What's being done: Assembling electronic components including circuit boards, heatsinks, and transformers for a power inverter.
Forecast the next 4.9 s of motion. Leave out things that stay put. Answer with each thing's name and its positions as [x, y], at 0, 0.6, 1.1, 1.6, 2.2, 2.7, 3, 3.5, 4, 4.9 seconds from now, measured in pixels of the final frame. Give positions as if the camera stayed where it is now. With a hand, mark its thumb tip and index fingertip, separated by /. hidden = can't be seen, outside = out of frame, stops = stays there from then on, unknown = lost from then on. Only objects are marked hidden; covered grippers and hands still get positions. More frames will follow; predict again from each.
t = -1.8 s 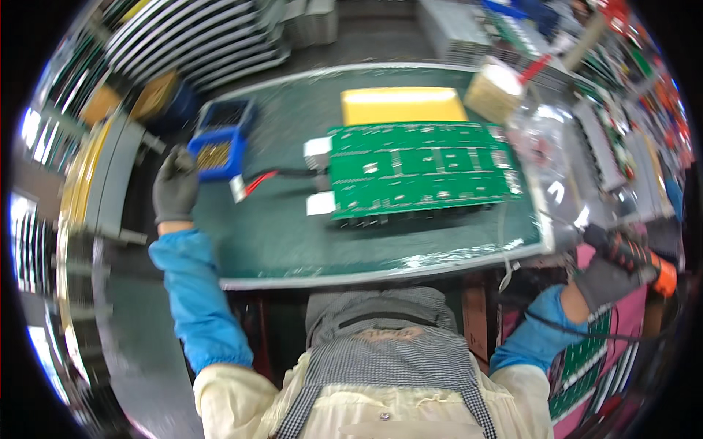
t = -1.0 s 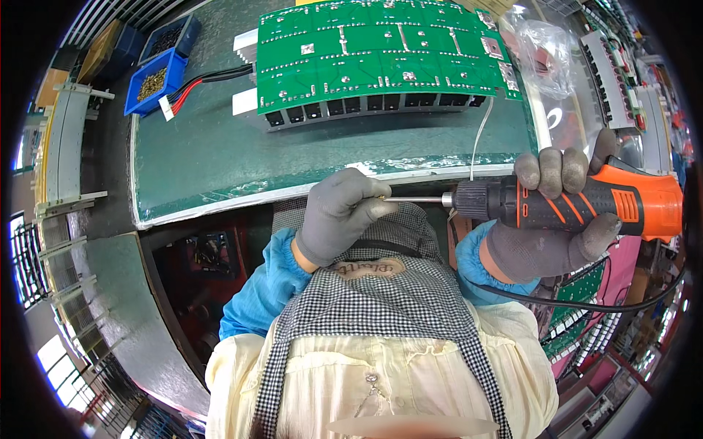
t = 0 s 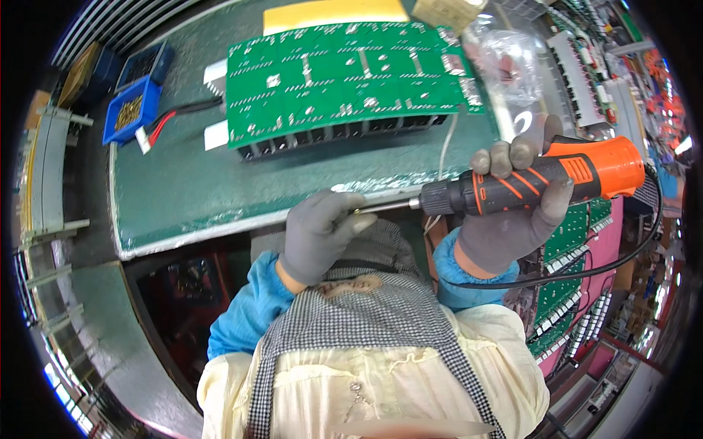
orange and black electric screwdriver: [536, 182] [628, 120] [613, 39] [598, 3] [607, 186] [574, 184] [559, 140] outside hidden [449, 175]
left hand: [371, 225]/[361, 201] [346, 200]/[361, 192] [348, 197]/[368, 190] [347, 196]/[364, 183] [377, 216]/[370, 204] [375, 216]/[357, 205] [358, 206]/[345, 185] [323, 190]/[339, 183] [319, 193]/[338, 183] [275, 175]/[313, 183]
right hand: [580, 192]/[548, 135] [646, 123]/[644, 72] [647, 109]/[569, 30] [590, 1]/outside [582, 231]/[580, 76] [592, 216]/[547, 66] [645, 191]/[582, 12] unknown

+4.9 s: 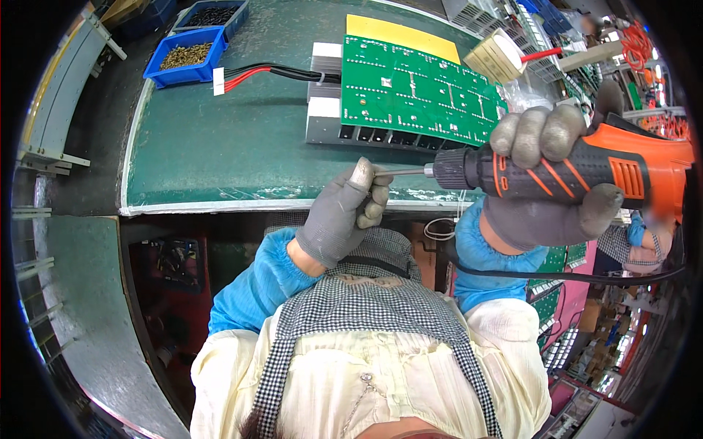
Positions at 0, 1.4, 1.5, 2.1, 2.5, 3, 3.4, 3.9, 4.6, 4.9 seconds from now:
orange and black electric screwdriver: [577, 173] [524, 151] [524, 149] [525, 148] [528, 146] [612, 147] [611, 115] [594, 50] [648, 93] [648, 170]
left hand: [362, 160]/[388, 177] [316, 101]/[337, 42] [317, 102]/[337, 43] [316, 99]/[334, 42] [315, 89]/[325, 35] [228, 30]/[243, 24] [226, 44]/[241, 36] [355, 73]/[366, 74] [384, 118]/[371, 106] [428, 133]/[420, 119]
right hand: [618, 220]/[592, 75] [558, 158]/[532, 128] [559, 156]/[532, 127] [556, 153]/[532, 127] [558, 154]/[533, 127] [612, 138]/[597, 120] [607, 101]/[601, 96] [582, 41]/[571, 36] [649, 93]/[634, 62] [656, 180]/[653, 124]

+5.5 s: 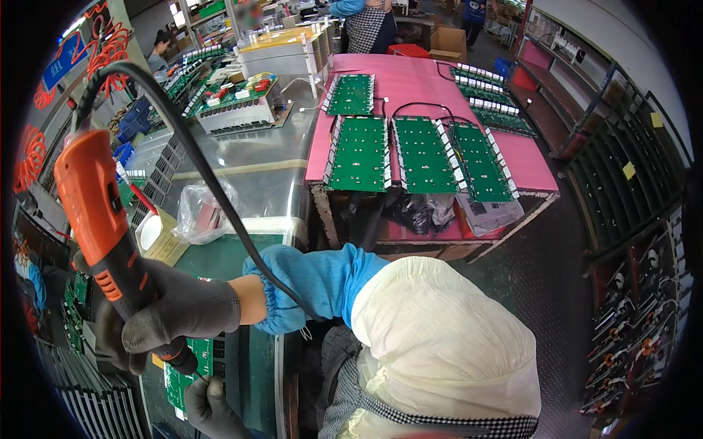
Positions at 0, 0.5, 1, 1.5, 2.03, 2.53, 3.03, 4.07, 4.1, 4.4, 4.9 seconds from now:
orange and black electric screwdriver: [115, 258] [85, 335] [93, 361] [97, 388] [118, 413] [118, 403] [77, 270] [159, 309] stops
green circuit board with aluminium heatsinks: [192, 368] [192, 368] [192, 368] [192, 368] [192, 368] [192, 368] [192, 368] [192, 368] [192, 368] [199, 352] [203, 354]
left hand: [211, 380]/[207, 380] [208, 425]/[162, 421] [226, 419]/[183, 411] [229, 418]/[178, 407] [229, 418]/[174, 407] [231, 416]/[175, 406] outside outside outside [244, 432]/[174, 417] [248, 432]/[198, 405]
right hand: [133, 344]/[90, 277] [87, 325]/[94, 334] [101, 371]/[93, 359] [95, 396]/[101, 393] [107, 431]/[93, 410] [101, 413]/[99, 405] [97, 269]/[81, 258] [231, 261]/[211, 262] [230, 267]/[210, 266] [206, 267]/[185, 261] [205, 277]/[183, 277]

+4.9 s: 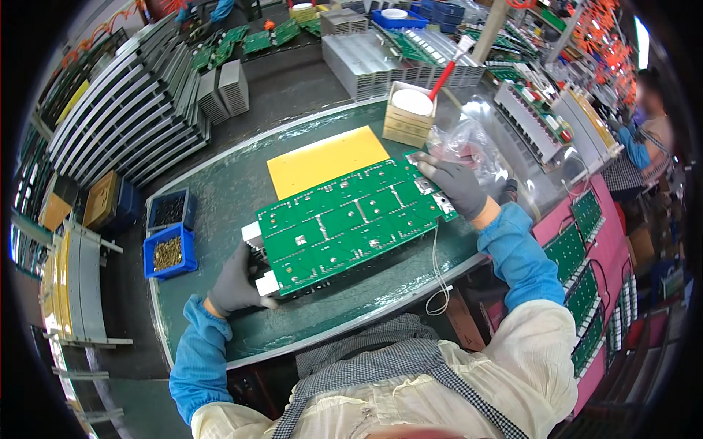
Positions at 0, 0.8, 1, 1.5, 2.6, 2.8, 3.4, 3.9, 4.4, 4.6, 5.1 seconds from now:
green circuit board with aluminium heatsinks: [351, 225] [340, 242] [343, 240] [341, 244] [327, 218] [320, 208] [315, 197] [326, 195] stops
red-handled brush: [444, 78] [444, 78] [444, 78] [446, 73] [461, 103] [450, 107] [437, 135] [412, 96] [275, 146] [259, 158] [293, 140]
left hand: [283, 309]/[264, 235] [231, 260]/[288, 292] [247, 289]/[261, 287] [303, 339]/[247, 266] [254, 276]/[260, 251] [235, 251]/[257, 253] [232, 241]/[254, 243] [246, 242]/[267, 241] [250, 240]/[267, 240] [251, 240]/[269, 239] [251, 240]/[262, 237]
right hand: [428, 187]/[419, 165] [418, 210]/[413, 206] [440, 178]/[442, 173] [426, 93]/[433, 75] [430, 99]/[429, 94] [419, 103]/[422, 99] [420, 124]/[421, 109] [378, 98]/[378, 73] [242, 199]/[241, 171] [231, 210]/[241, 187] [254, 193]/[261, 170]

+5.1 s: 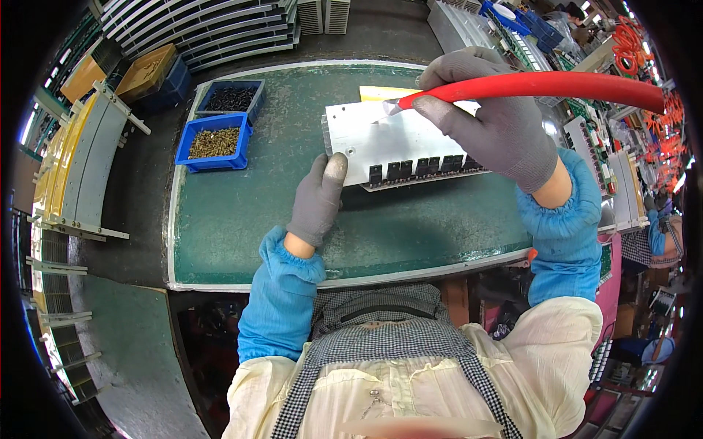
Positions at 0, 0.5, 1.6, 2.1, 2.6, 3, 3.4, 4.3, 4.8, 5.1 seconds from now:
red-handled brush: [525, 85] [557, 105] [548, 108] [536, 92] [573, 113] [591, 121] [585, 123] [534, 119] [605, 129] [594, 139]
left hand: [339, 157]/[332, 160] [332, 158]/[335, 162] [329, 157]/[337, 164] [331, 157]/[338, 165] [326, 154]/[340, 175] [324, 156]/[336, 168] [318, 155]/[330, 163] [315, 166]/[319, 164] [315, 162]/[325, 162] [318, 162]/[330, 164]
right hand: [421, 104]/[434, 86] [481, 107]/[489, 97] [466, 106]/[469, 88] [452, 103]/[459, 89] [522, 112]/[526, 104] [546, 115]/[547, 107] [535, 116]/[539, 108] [518, 105]/[517, 97] [577, 109]/[575, 99] [550, 122]/[552, 112]

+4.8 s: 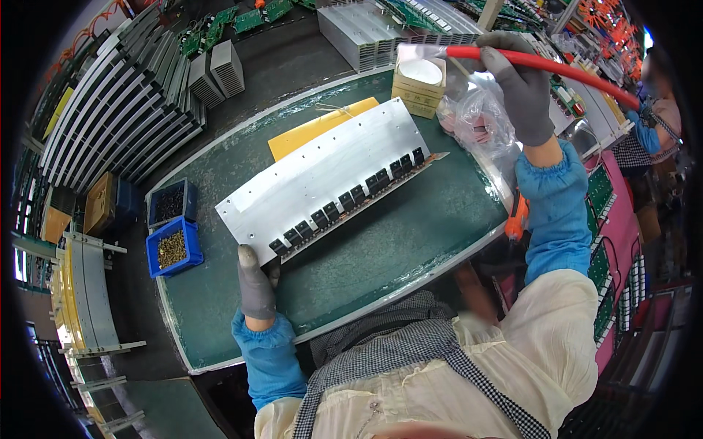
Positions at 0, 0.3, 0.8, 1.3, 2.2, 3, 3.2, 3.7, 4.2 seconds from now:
green circuit board with aluminium heatsinks: [327, 181] [327, 181] [328, 182] [326, 182] [328, 181] [353, 224] [356, 227] [380, 231] [379, 242]
red-handled brush: [527, 60] [512, 84] [522, 87] [505, 76] [523, 83] [455, 88] [462, 104] [391, 97] [316, 177]
left hand: [240, 245]/[261, 231] [242, 245]/[266, 231] [238, 244]/[262, 231] [238, 245]/[261, 232] [245, 251]/[264, 238] [313, 316]/[286, 256] [311, 312]/[294, 260] [299, 272]/[277, 232] [314, 262]/[280, 227]
right hand: [480, 56]/[475, 44] [444, 95]/[443, 80] [457, 94]/[456, 82] [435, 98]/[436, 88] [466, 89]/[461, 77] [438, 83]/[430, 75] [449, 87]/[440, 73] [418, 75]/[385, 74] [292, 198]/[301, 188]

